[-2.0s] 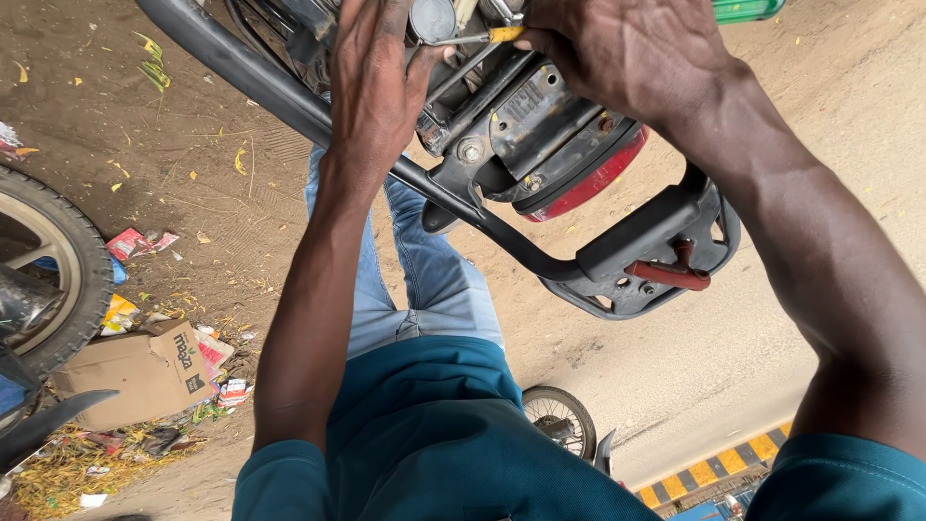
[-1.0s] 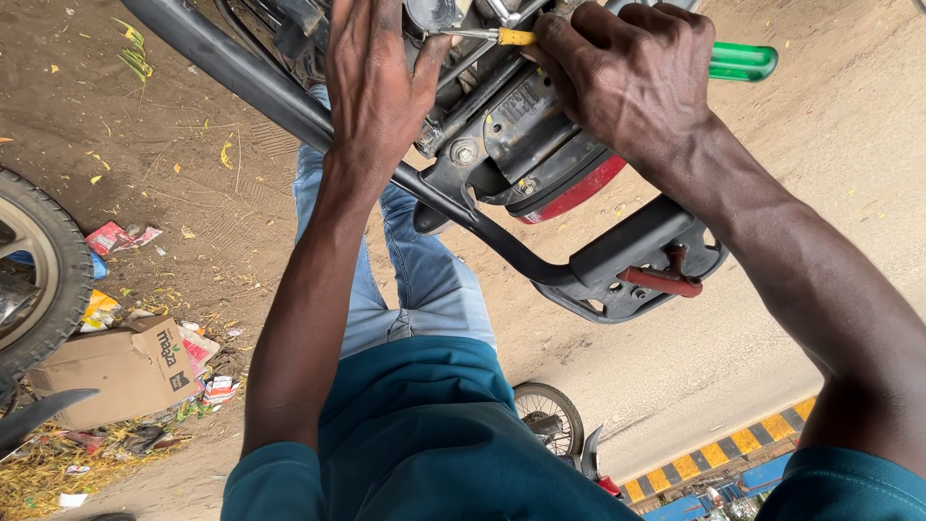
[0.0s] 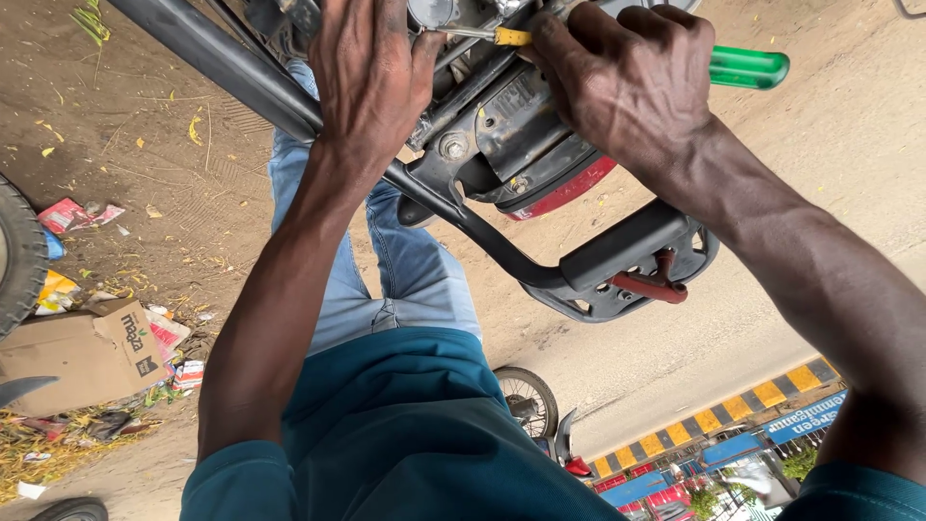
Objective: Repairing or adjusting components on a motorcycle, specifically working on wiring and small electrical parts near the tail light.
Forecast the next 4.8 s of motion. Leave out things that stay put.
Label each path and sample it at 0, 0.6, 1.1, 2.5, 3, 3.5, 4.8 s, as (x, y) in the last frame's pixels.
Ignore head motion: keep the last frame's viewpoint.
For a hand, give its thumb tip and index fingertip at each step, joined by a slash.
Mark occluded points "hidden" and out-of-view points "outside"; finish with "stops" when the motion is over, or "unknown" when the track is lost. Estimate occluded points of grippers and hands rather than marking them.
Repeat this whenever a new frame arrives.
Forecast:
screwdriver with green handle and yellow shaft: (613, 51) (605, 57) (616, 37) (626, 48) (581, 41) (540, 23) (535, 14)
left hand: (434, 41)/outside (436, 37)/outside (448, 39)/outside (449, 49)/outside (451, 37)/outside outside (433, 29)/outside
right hand: (546, 63)/(549, 23) (544, 62)/(559, 38) (550, 28)/(554, 5) (559, 45)/(549, 9) (527, 39)/(540, 14) (480, 23)/(472, 3) (469, 23)/(479, 10)

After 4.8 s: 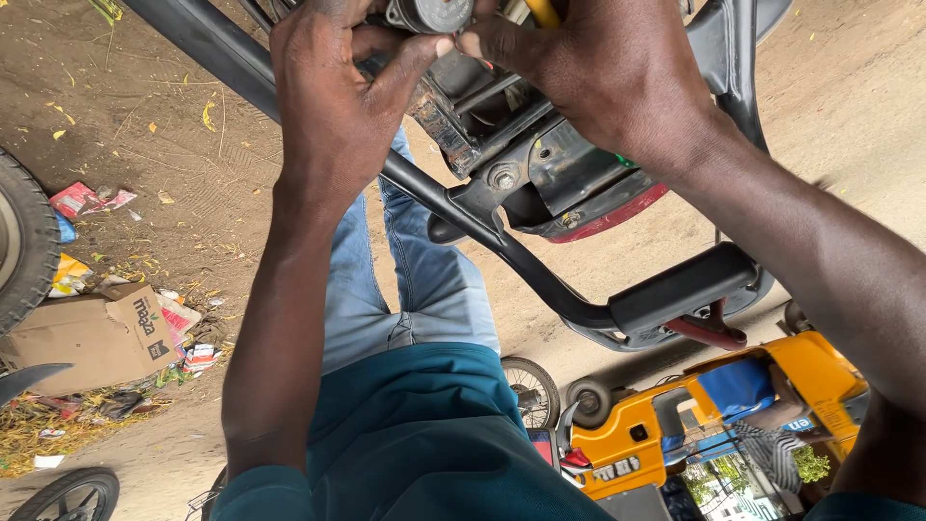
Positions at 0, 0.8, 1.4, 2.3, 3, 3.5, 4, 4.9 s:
screwdriver with green handle and yellow shaft: (557, 32) (712, 13) (742, 41) (592, 83) (578, 85) (601, 69) (678, 65) (613, 63)
round black buzzer with wires: (434, 12) (443, 6) (454, 41) (492, 54) (503, 65) (507, 40) (530, 56) (515, 61)
left hand: (440, 42)/outside (466, 44)/outside (482, 75)/(428, 31) (518, 105)/(481, 15) (515, 123)/(496, 49) (524, 93)/(481, 2) (538, 101)/(506, 11) (501, 104)/outside
right hand: (481, 40)/(493, 24) outside/(645, 13) outside/(677, 14) (515, 101)/(521, 32) (519, 89)/(515, 82) (563, 29)/(532, 68) (592, 51)/(604, 34) (569, 53)/(557, 50)

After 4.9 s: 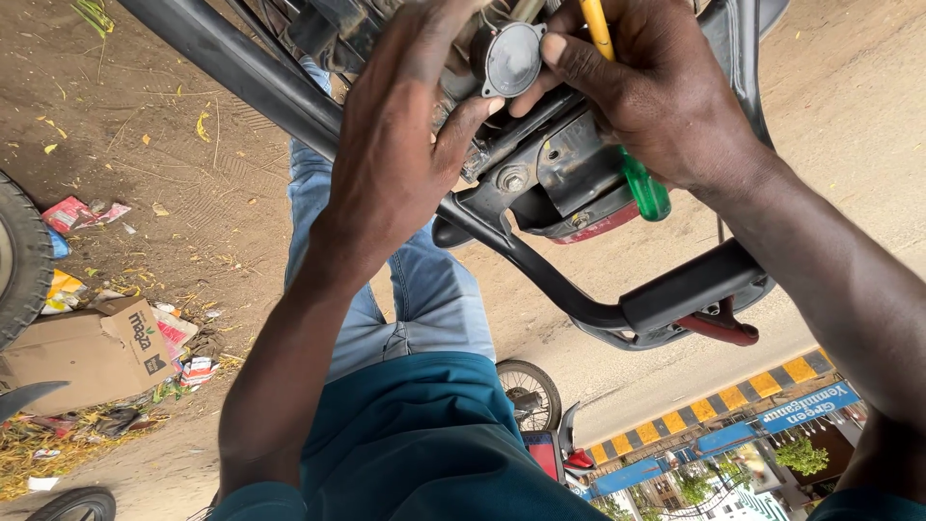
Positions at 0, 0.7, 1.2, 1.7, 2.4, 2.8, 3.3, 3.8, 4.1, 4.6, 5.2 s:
screwdriver with green handle and yellow shaft: (608, 61) (625, 103) (635, 130) (631, 128) (644, 134) (645, 137) (612, 153) (626, 133) (645, 117) (652, 110) (604, 128)
round black buzzer with wires: (511, 59) (453, 41) (460, 52) (453, 55) (459, 74) (462, 70) (447, 59) (429, 54) (488, 71) (503, 101) (524, 141)
left hand: (497, 103)/outside (447, 76)/outside (458, 97)/(445, 21) (447, 101)/(438, 11) (461, 106)/(445, 32) (460, 109)/(443, 33) (449, 93)/(422, 17) (431, 86)/(398, 13) (452, 102)/(445, 51) (526, 164)/(479, 66) (523, 182)/(528, 114)
right hand: (564, 51)/(552, 48) (690, 32)/(622, 20) (565, 129)/(565, 102) (545, 130)/(545, 99) (556, 138)/(551, 104) (556, 131)/(555, 106) (536, 142)/(546, 122) (543, 119)/(565, 102) (571, 97)/(586, 65) (577, 91)/(594, 70) (543, 126)/(555, 104)

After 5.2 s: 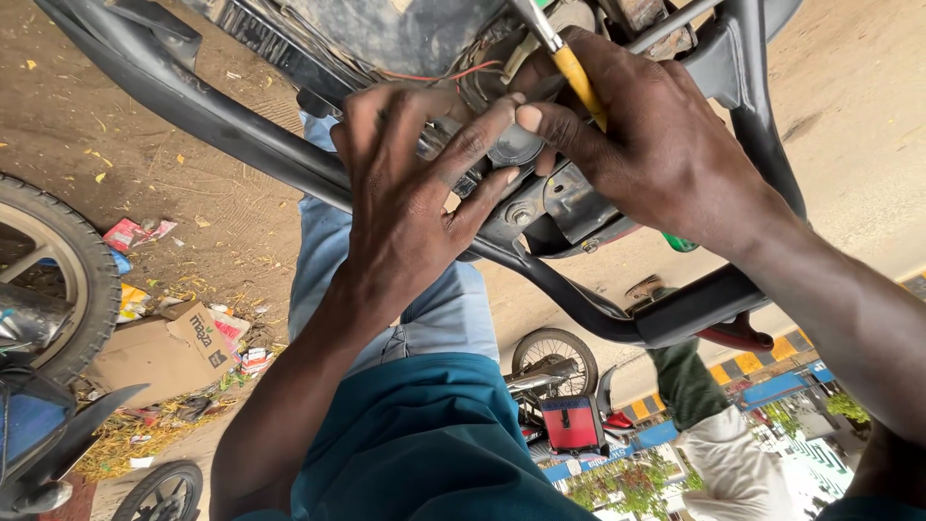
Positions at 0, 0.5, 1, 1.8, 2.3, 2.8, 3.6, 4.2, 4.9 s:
screwdriver with green handle and yellow shaft: (599, 116) (598, 135) (597, 134) (624, 132) (718, 194) (589, 203) (554, 190) (562, 234) (542, 273)
round black buzzer with wires: (511, 136) (504, 137) (503, 133) (496, 142) (490, 133) (497, 115) (481, 112) (477, 112) (506, 122)
left hand: (516, 179)/(508, 111) (486, 178)/(475, 109) (483, 171)/(475, 99) (494, 162)/(488, 107) (480, 138)/(472, 79) (491, 104)/(483, 73) (460, 45)/(488, 92) (461, 36)/(489, 87) (515, 40)/(528, 97)
right hand: (527, 123)/(543, 91) (542, 146)/(528, 103) (541, 147)/(530, 103) (553, 139)/(550, 93) (659, 207)/(618, 181) (520, 171)/(552, 128) (520, 167)/(510, 153) (582, 209)/(503, 223) (534, 239)/(494, 252)

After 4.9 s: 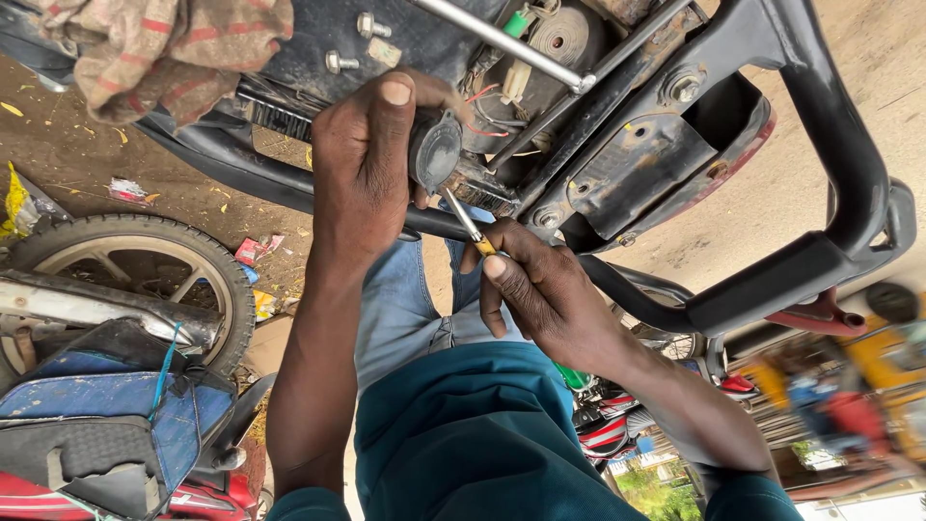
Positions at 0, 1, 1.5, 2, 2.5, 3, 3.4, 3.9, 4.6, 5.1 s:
screwdriver with green handle and yellow shaft: (514, 287) (509, 278) (505, 279) (502, 273) (494, 270) (488, 272) (475, 273) (493, 268) stops
round black buzzer with wires: (434, 149) (427, 156) (419, 161) (421, 158) (416, 150) (408, 149) (406, 143) (406, 147) (404, 158) (410, 163)
left hand: (392, 83)/(455, 118) (382, 110)/(435, 131) (375, 121)/(425, 132) (384, 110)/(424, 139) (406, 132)/(367, 103) (360, 111)/(410, 125) (354, 111)/(400, 123) (392, 135)/(337, 87) (350, 118)/(391, 128) (365, 131)/(410, 142)
right hand: (493, 256)/(469, 268) (478, 258)/(482, 255) (470, 256)/(480, 279) (457, 254)/(462, 250) (447, 248)/(457, 244) (446, 248)/(452, 245) (433, 242)/(439, 235) (457, 245)/(455, 246) (457, 254)/(452, 246) (461, 253)/(464, 256)

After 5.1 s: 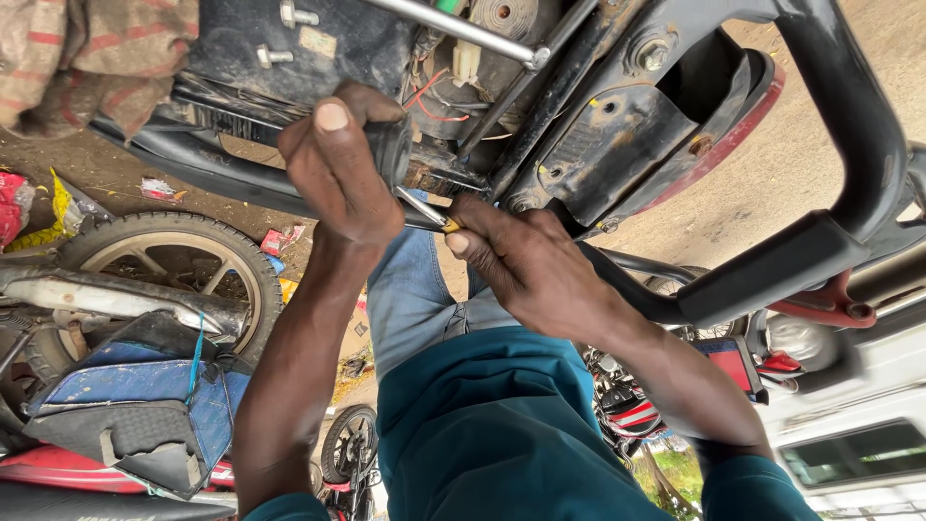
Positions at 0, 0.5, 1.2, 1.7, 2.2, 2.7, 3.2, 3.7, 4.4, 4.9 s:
screwdriver with green handle and yellow shaft: (492, 260) (489, 261) (488, 256) (461, 256) (481, 263) (464, 256) (516, 285) (502, 308) (474, 310) (477, 293)
round black buzzer with wires: (388, 151) (388, 147) (386, 144) (379, 112) (379, 148) (403, 166) (363, 188) (356, 189) (381, 196) (384, 201)
left hand: (328, 122)/(390, 125) (342, 112)/(395, 115) (344, 122)/(385, 115) (321, 96)/(372, 96) (316, 126)/(371, 98) (352, 110)/(388, 123) (337, 155)/(359, 128) (329, 162)/(362, 147) (363, 185)/(370, 163) (365, 194)/(370, 167)
right hand: (453, 243)/(461, 244) (439, 236)/(450, 231) (455, 242)/(447, 215) (442, 232)/(450, 207) (455, 236)/(460, 238) (427, 205)/(434, 178) (554, 213)/(491, 223) (514, 236)/(454, 263) (450, 253)/(418, 272) (439, 248)/(421, 237)

